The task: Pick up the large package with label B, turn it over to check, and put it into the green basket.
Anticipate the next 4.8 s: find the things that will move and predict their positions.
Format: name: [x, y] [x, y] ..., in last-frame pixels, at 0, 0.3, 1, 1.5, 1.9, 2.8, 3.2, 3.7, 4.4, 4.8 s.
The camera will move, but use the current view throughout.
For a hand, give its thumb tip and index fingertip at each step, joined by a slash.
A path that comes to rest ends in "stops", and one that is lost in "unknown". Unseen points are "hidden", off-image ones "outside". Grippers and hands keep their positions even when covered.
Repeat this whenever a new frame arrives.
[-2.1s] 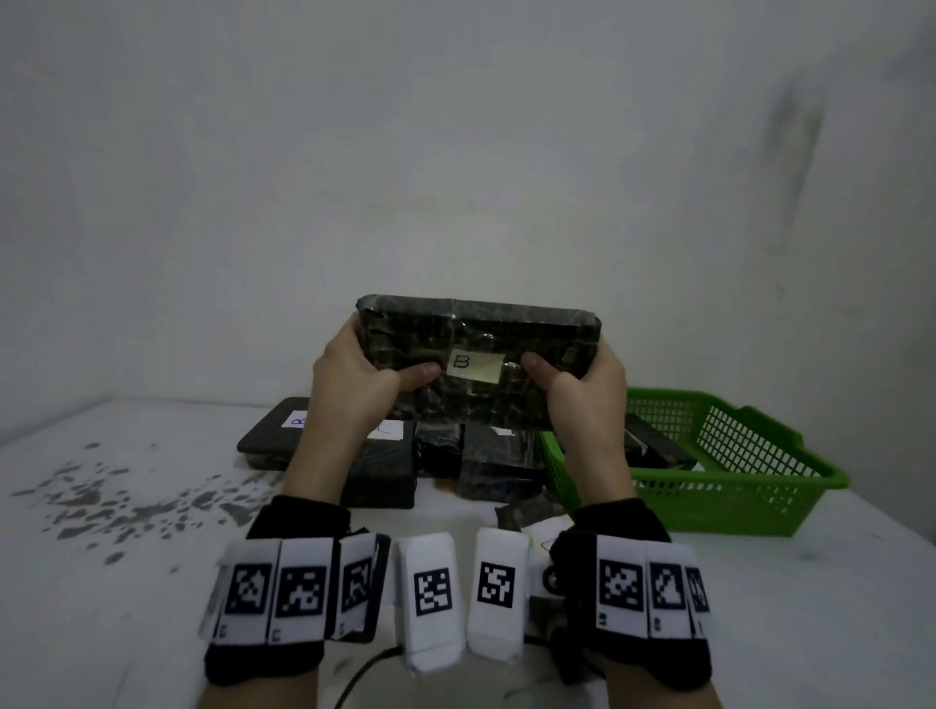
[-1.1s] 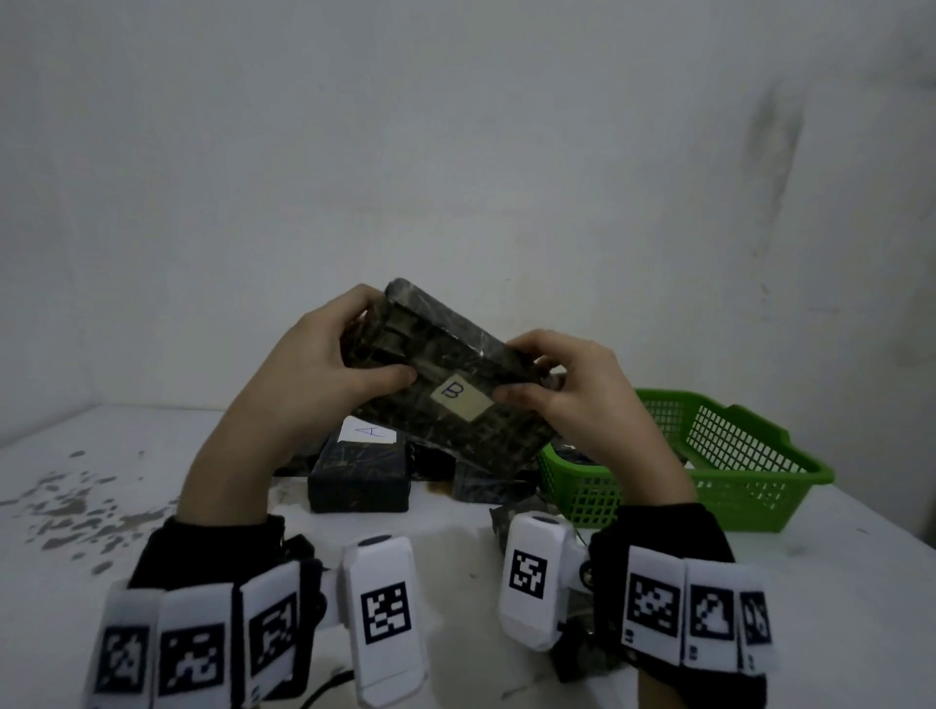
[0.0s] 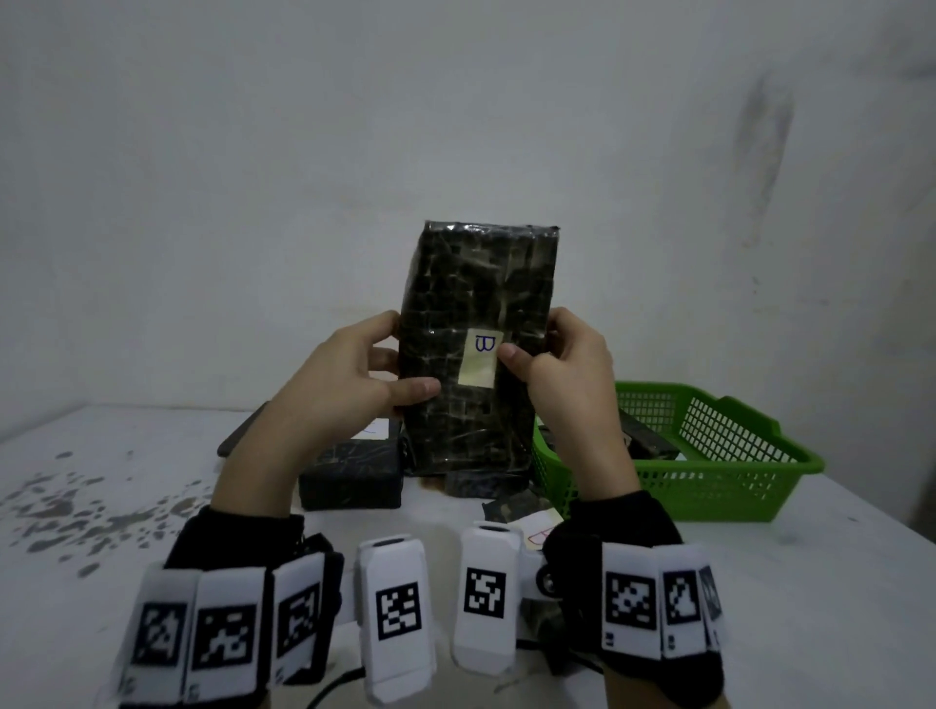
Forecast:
large dark wrapped package with small blue B label: [475, 348] [448, 352] [451, 368] [456, 336] [473, 362] [442, 324] [486, 322] [478, 339] [458, 333] [483, 362]
left hand: [437, 373]/[440, 325] [417, 348]/[427, 316] [417, 339]/[381, 251] [395, 344]/[387, 319] [431, 356]/[404, 311] [404, 326]/[386, 310] [443, 357]/[433, 332] [440, 354]/[439, 339] [439, 354]/[435, 316] [461, 345]/[447, 305]
right hand: [496, 345]/[501, 327] [479, 343]/[482, 328] [483, 352]/[490, 323] [495, 361]/[538, 306] [506, 348]/[536, 320] [506, 354]/[528, 338] [517, 341]/[532, 322] [504, 328]/[518, 302] [502, 347]/[506, 332] [507, 352]/[522, 318]

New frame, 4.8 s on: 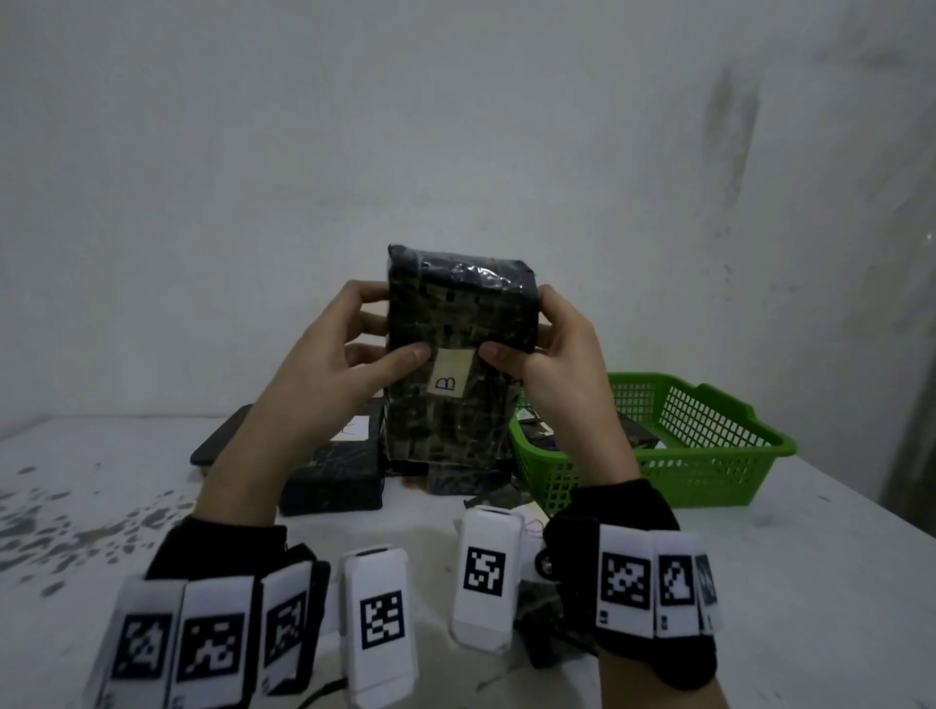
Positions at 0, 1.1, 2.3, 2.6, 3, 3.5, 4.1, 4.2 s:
large dark wrapped package with small blue B label: [455, 358] [422, 380] [399, 328] [418, 327] [378, 299] [410, 345] [433, 338] [432, 337]
left hand: [429, 341]/[415, 301] [406, 349]/[390, 321] [379, 341]/[369, 312] [411, 354]/[395, 307] [388, 332]/[370, 301] [363, 328]/[326, 305] [378, 335]/[365, 321] [376, 335]/[361, 319]
right hand: [480, 346]/[494, 312] [441, 366]/[459, 303] [440, 368]/[444, 348] [461, 352]/[468, 340] [437, 370]/[450, 346] [479, 365]/[482, 316] [472, 363]/[509, 306] [470, 360]/[509, 303]

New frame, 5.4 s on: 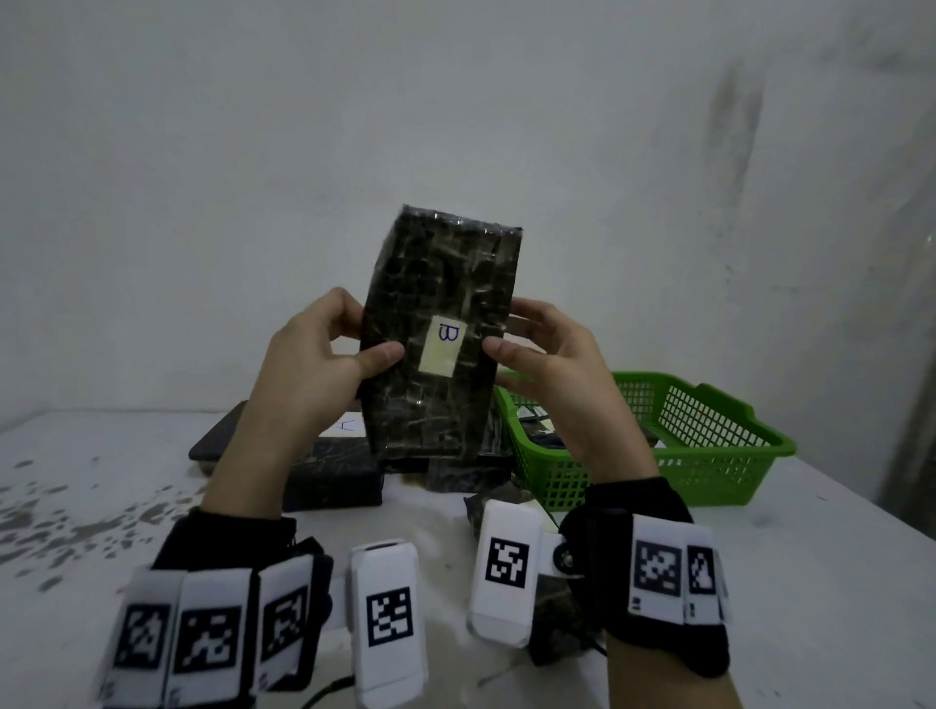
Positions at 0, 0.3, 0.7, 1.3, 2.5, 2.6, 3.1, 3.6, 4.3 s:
large dark wrapped package with small blue B label: [440, 336] [443, 345] [437, 343] [433, 338] [406, 341] [393, 326] [438, 325] [446, 372] [448, 345]
left hand: [398, 339]/[379, 340] [396, 345]/[372, 345] [405, 336]/[382, 312] [410, 315]/[380, 284] [378, 319]/[362, 312] [367, 325]/[346, 306] [430, 320]/[411, 292] [449, 366]/[429, 309] [400, 314]/[370, 281]
right hand: [484, 337]/[494, 298] [478, 341]/[488, 312] [461, 341]/[477, 288] [450, 350]/[471, 302] [448, 379]/[417, 311] [463, 385]/[424, 303] [461, 334]/[464, 312] [474, 335]/[488, 299] [480, 381]/[490, 350]

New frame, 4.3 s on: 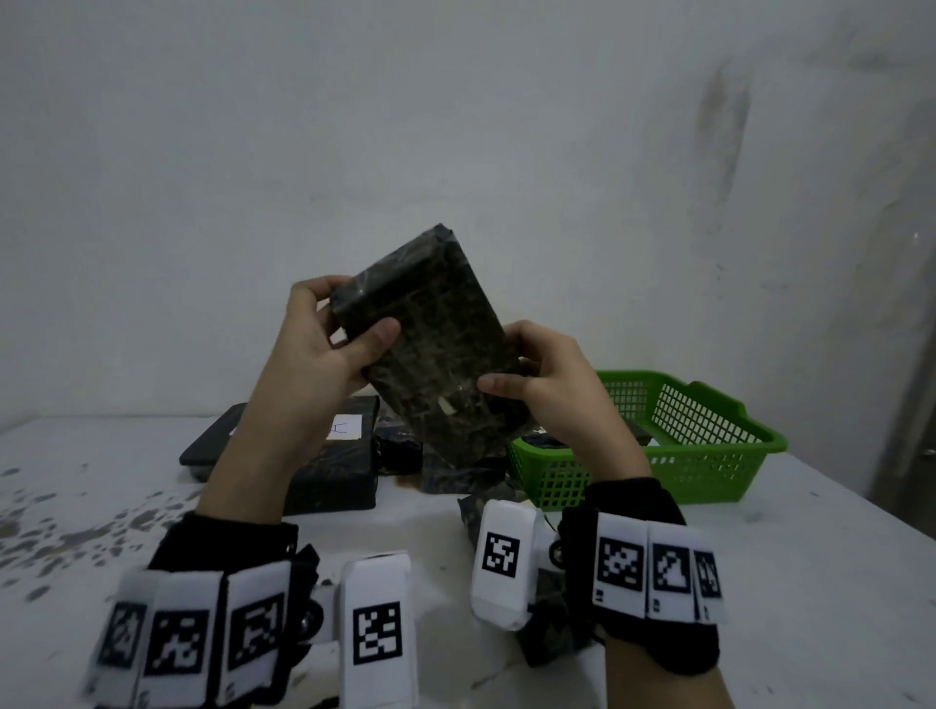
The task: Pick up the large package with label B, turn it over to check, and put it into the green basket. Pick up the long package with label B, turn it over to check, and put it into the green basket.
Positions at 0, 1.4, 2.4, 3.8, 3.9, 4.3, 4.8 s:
large dark wrapped package with small blue B label: [434, 346] [656, 344] [666, 431] [688, 452] stops
long dark wrapped package with red B label: [546, 582] [546, 582] [546, 582] hidden hidden [461, 506] [444, 409]
left hand: [389, 315]/[358, 282] [571, 374]/[549, 336] [609, 442]/[605, 441] [411, 509]/[394, 507] [419, 513]/[401, 511] [447, 451]/[438, 487] [388, 386]/[400, 380]
right hand: [471, 382]/[480, 350] [684, 343]/[671, 324] [672, 442]/[682, 445] unknown

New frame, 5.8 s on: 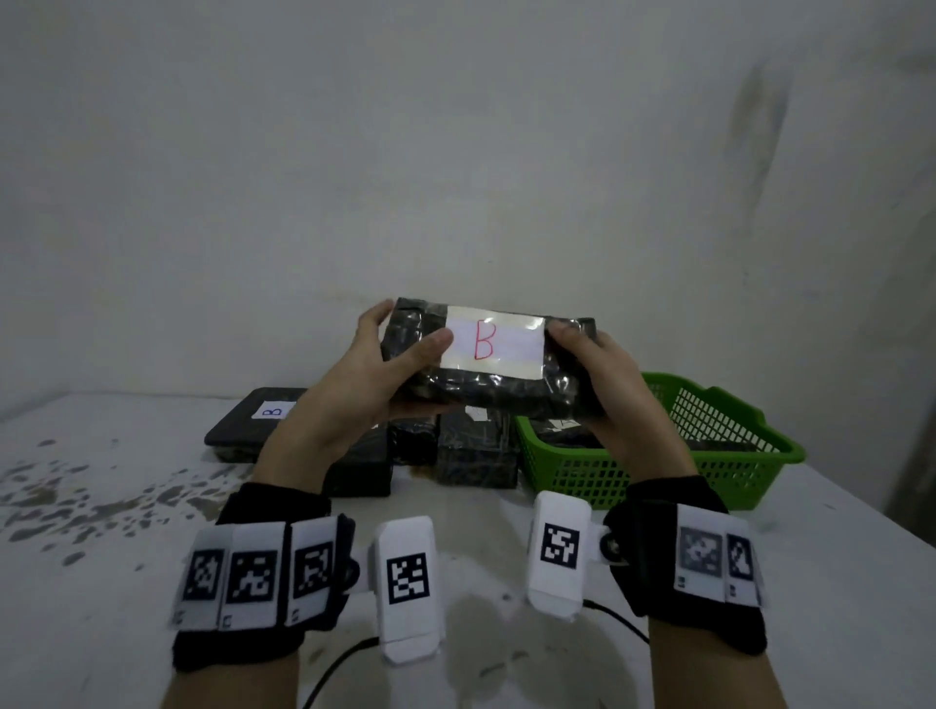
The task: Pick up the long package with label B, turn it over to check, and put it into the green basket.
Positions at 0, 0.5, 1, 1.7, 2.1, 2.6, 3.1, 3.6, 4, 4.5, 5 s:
long dark wrapped package with red B label: [490, 358] [500, 337] [485, 356] [493, 348] [493, 335] [493, 329] [479, 321] [494, 343] [487, 339] stops
left hand: [450, 337]/[416, 306] [459, 312]/[435, 336] [466, 347]/[418, 327] [461, 326]/[439, 314] [436, 338]/[435, 299] [436, 273]/[445, 268] [428, 330]/[411, 252] [444, 345]/[421, 270] [443, 344]/[425, 299] [436, 309]/[425, 291] [450, 300]/[421, 283]
right hand: [544, 325]/[537, 325] [606, 273]/[538, 300] [534, 324]/[532, 329] [533, 333]/[544, 311] [542, 347]/[551, 308] [571, 281]/[557, 317] [532, 316]/[524, 295] [567, 315]/[556, 272] [550, 333]/[541, 321] [546, 337]/[535, 311] [551, 339]/[545, 314]

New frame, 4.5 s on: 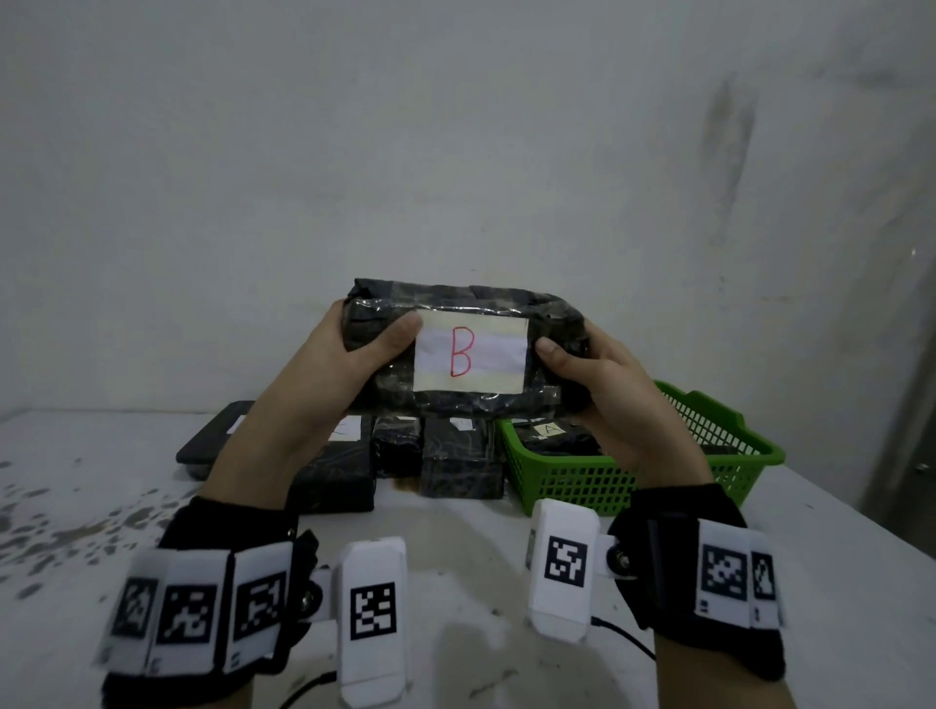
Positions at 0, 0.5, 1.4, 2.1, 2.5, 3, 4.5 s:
long dark wrapped package with red B label: [467, 349] [469, 345] [470, 343] [477, 350] [485, 331] [476, 332] [425, 312]
left hand: [420, 318]/[408, 299] [434, 308]/[404, 291] [406, 320]/[405, 313] [423, 323]/[426, 307] [412, 315]/[411, 298] [410, 309]/[405, 312] [429, 343]/[434, 338]
right hand: [531, 344]/[520, 318] [537, 346]/[530, 321] [527, 310]/[529, 303] [530, 327]/[529, 321] [548, 327]/[542, 317] [540, 320]/[552, 321] [453, 373]/[454, 355]

